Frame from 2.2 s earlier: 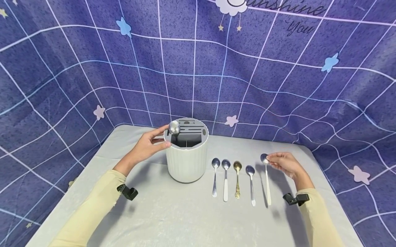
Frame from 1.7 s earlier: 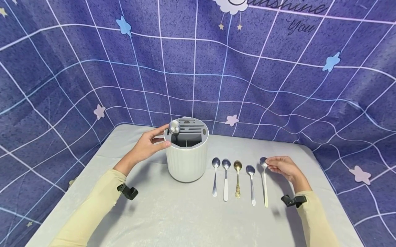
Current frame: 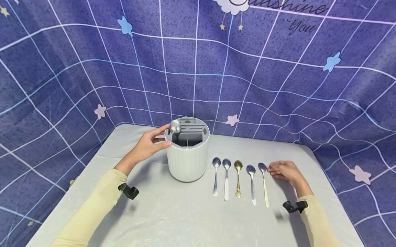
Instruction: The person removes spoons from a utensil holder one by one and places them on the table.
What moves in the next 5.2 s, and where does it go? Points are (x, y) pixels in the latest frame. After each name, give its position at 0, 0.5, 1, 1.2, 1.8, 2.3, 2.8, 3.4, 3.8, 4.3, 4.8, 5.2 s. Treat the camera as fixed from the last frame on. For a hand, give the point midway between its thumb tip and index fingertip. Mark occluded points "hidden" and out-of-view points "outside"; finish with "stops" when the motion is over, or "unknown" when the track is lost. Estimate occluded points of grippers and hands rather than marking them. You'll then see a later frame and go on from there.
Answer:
long all-steel spoon: (177, 139) (177, 139) (177, 139) (177, 139) (177, 139) (177, 139) (177, 139) (177, 138) (177, 138) (179, 137) (179, 133) (180, 129)
right hand: (265, 166) (262, 150) (242, 132) (230, 128) (199, 121) (183, 121) (174, 124) (172, 128) (174, 128) (175, 126) (176, 120) (177, 115)

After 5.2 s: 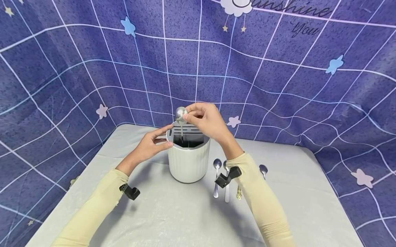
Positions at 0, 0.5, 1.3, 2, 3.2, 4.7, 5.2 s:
long all-steel spoon: (182, 130) (183, 126) (190, 116) (205, 111) (240, 119) (267, 146) (274, 158)
right hand: (179, 116) (180, 107) (189, 96) (206, 90) (243, 99) (270, 125) (274, 137)

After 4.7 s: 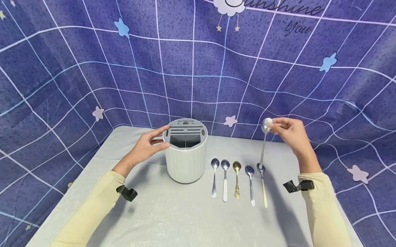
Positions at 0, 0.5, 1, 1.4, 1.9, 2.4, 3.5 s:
long all-steel spoon: (264, 145) (271, 157) (275, 168) (276, 176) (276, 181) (275, 185) (277, 188)
right hand: (266, 124) (270, 135) (271, 147) (272, 154) (271, 162) (268, 165) (277, 169)

